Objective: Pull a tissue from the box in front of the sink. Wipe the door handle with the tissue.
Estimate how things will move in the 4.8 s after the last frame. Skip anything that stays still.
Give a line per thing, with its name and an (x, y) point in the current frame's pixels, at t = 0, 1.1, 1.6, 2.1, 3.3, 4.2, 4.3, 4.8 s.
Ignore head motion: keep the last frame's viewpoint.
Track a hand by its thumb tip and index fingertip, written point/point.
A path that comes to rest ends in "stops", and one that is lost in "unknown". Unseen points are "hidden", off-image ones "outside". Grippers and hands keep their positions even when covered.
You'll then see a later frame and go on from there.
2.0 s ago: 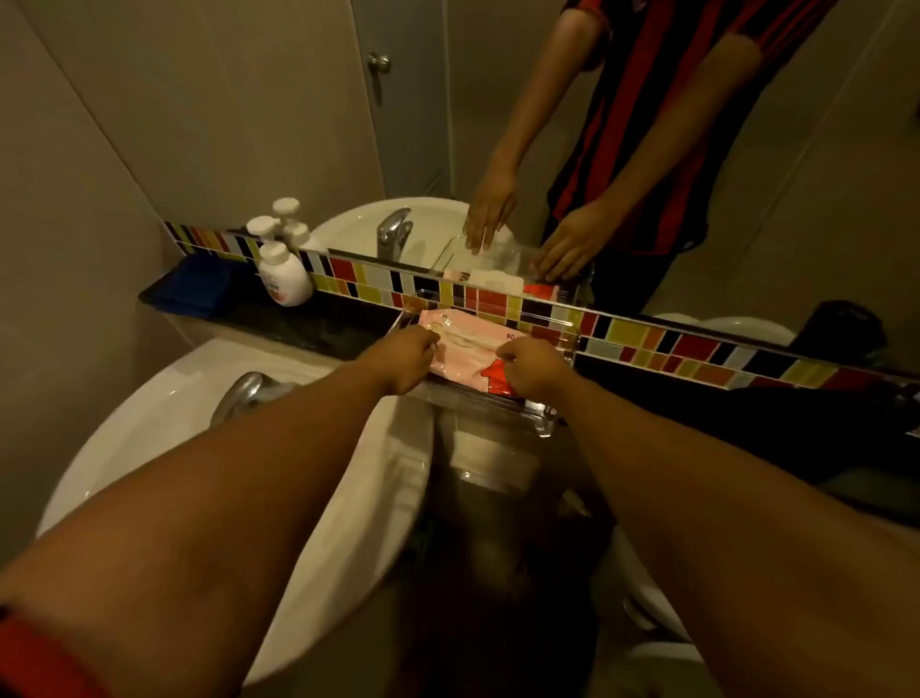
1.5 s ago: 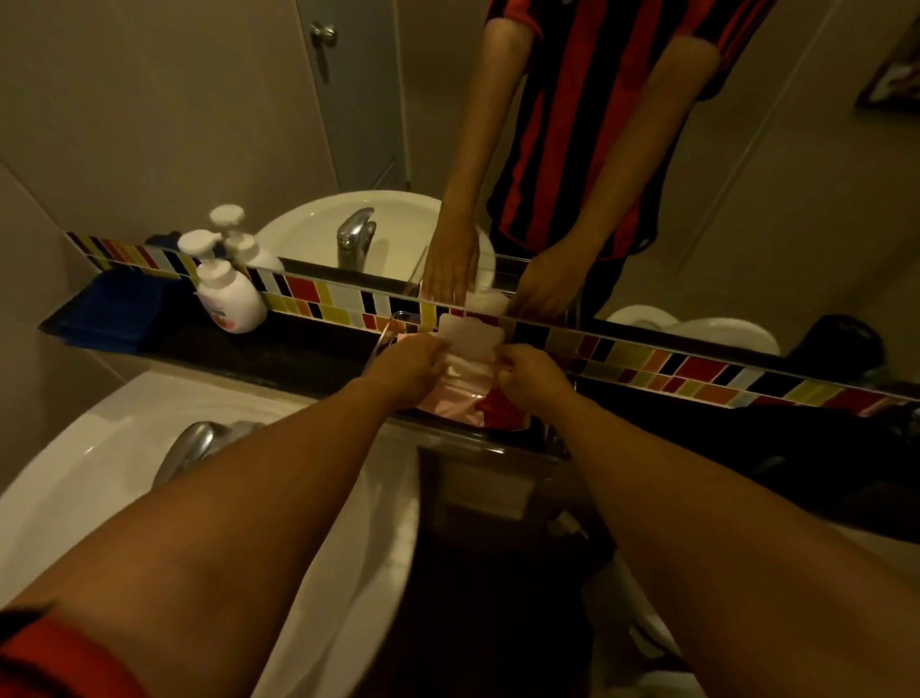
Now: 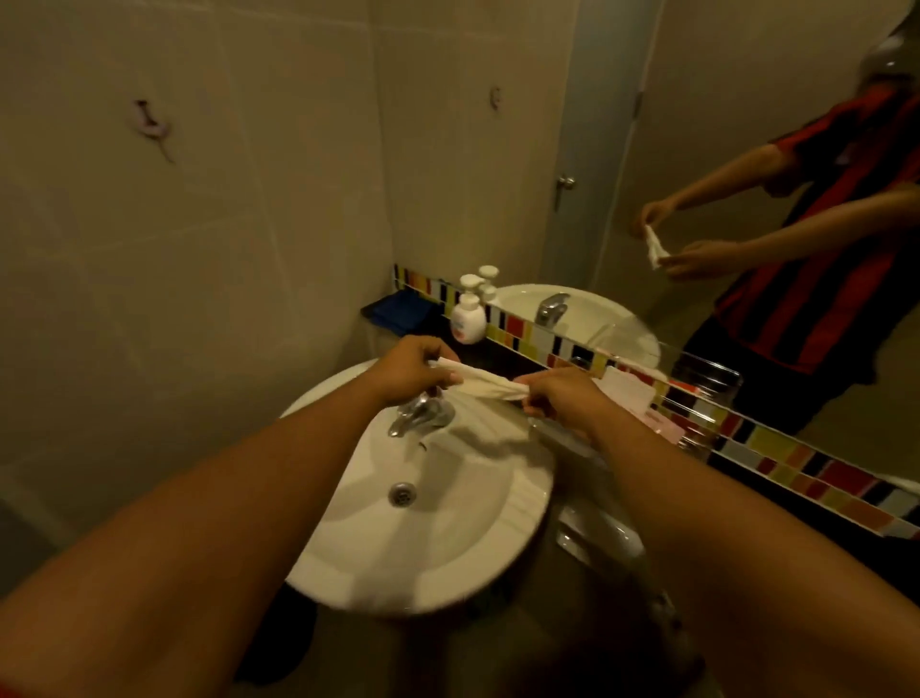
white tissue: (482, 380) outside outside outside outside outside outside outside
left hand: (456, 380)/(456, 369) outside outside outside outside outside outside outside
right hand: (528, 396)/(510, 386) outside outside outside outside outside outside outside

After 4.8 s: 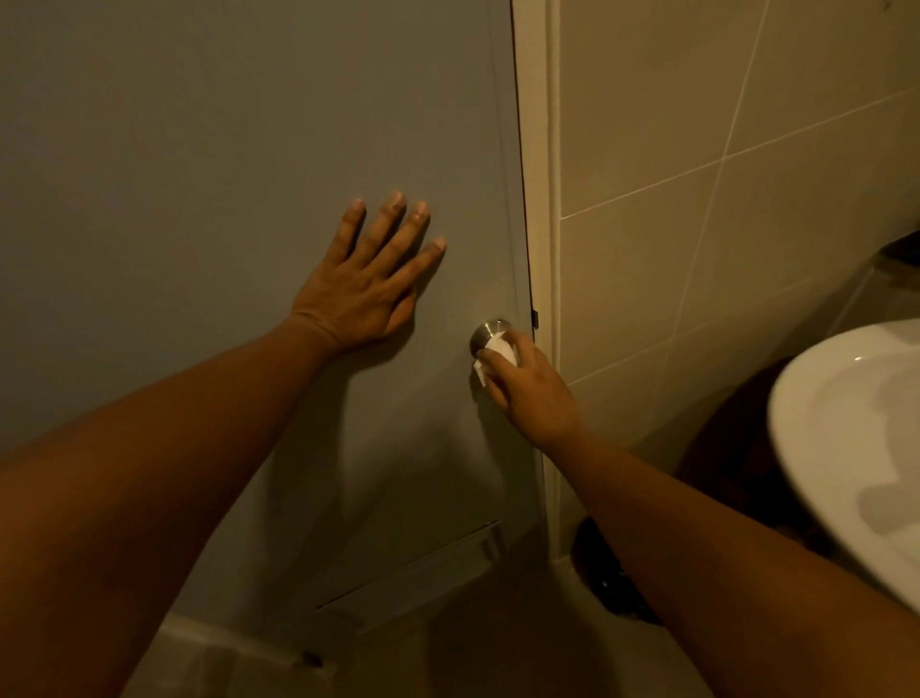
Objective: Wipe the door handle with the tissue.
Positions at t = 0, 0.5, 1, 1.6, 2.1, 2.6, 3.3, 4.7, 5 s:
right hand: (484, 383)/(481, 352) (489, 339)/(496, 338) (476, 362)/(495, 334) (485, 342)/(499, 334) (490, 337)/(494, 331) (475, 359)/(505, 332) (476, 349)/(509, 333) (482, 344)/(494, 338) (486, 341)/(500, 335)

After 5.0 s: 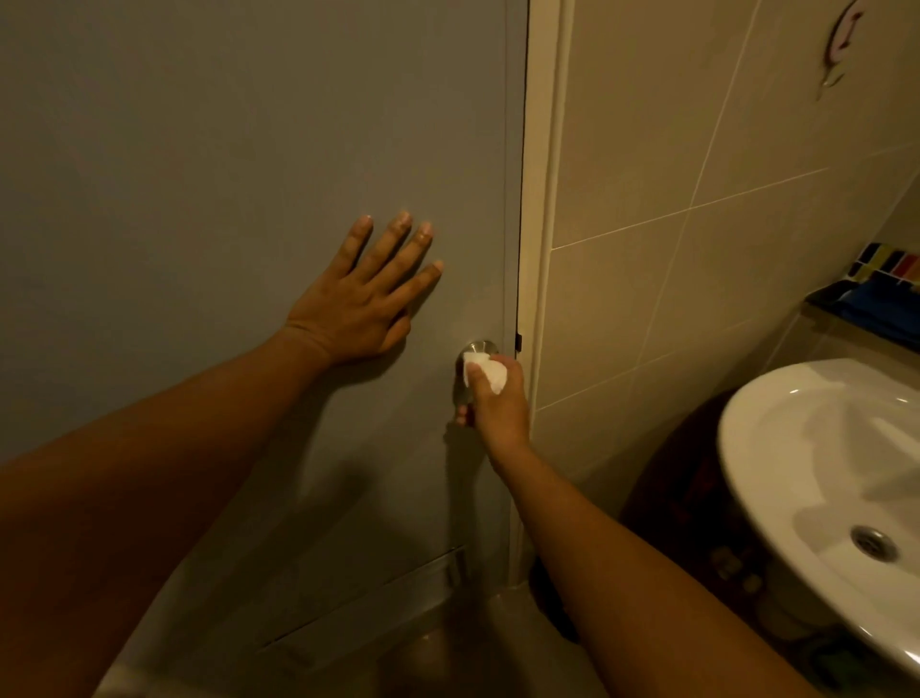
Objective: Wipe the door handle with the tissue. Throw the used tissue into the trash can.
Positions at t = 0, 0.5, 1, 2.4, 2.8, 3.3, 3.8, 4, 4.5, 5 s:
white tissue: (489, 373) (478, 384) (485, 385) (483, 384) (477, 382) (486, 381) (492, 400) (504, 419) (566, 518) (642, 532)
left hand: (411, 305)/(437, 250) (428, 312)/(438, 264) (494, 387)/(480, 365) (499, 391)/(483, 362) (491, 397)/(481, 391) (499, 393)/(484, 359) (494, 408)/(488, 406) (504, 434)/(501, 437) (571, 542)/(564, 545) (646, 545)/(637, 554)
right hand: (475, 361)/(487, 356) (502, 374)/(489, 359) (506, 390)/(504, 361) (504, 397)/(498, 373) (496, 389)/(480, 357) (503, 391)/(493, 366) (523, 396)/(514, 399) (543, 419)/(537, 422) (617, 514)/(620, 520) (709, 555)/(688, 541)

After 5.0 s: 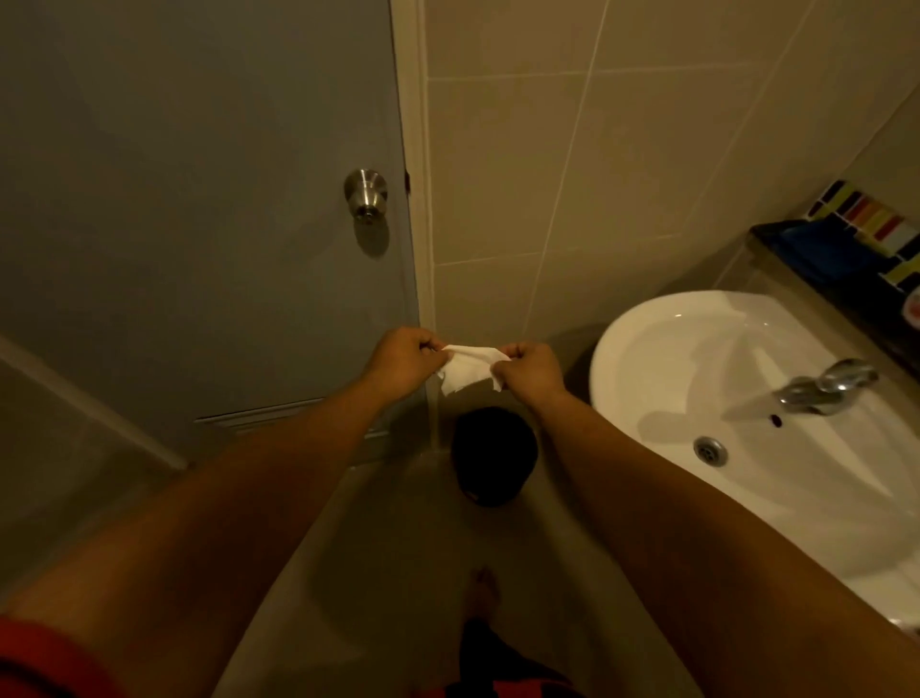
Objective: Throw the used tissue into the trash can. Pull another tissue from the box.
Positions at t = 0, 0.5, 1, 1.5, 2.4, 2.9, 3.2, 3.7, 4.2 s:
white tissue: (471, 366) (487, 395) (493, 439) (494, 445) (491, 480) (491, 480) (491, 480) hidden hidden
left hand: (446, 355)/(441, 364) (467, 380)/(465, 377) (479, 416)/(476, 418) (482, 421)/(480, 426) (519, 303)/(500, 319) (798, 291)/(753, 298) outside outside outside
right hand: (497, 377)/(487, 366) (511, 386)/(510, 385) (512, 424)/(514, 427) (509, 421)/(520, 422) (597, 340)/(609, 312) (919, 395)/outside outside outside outside

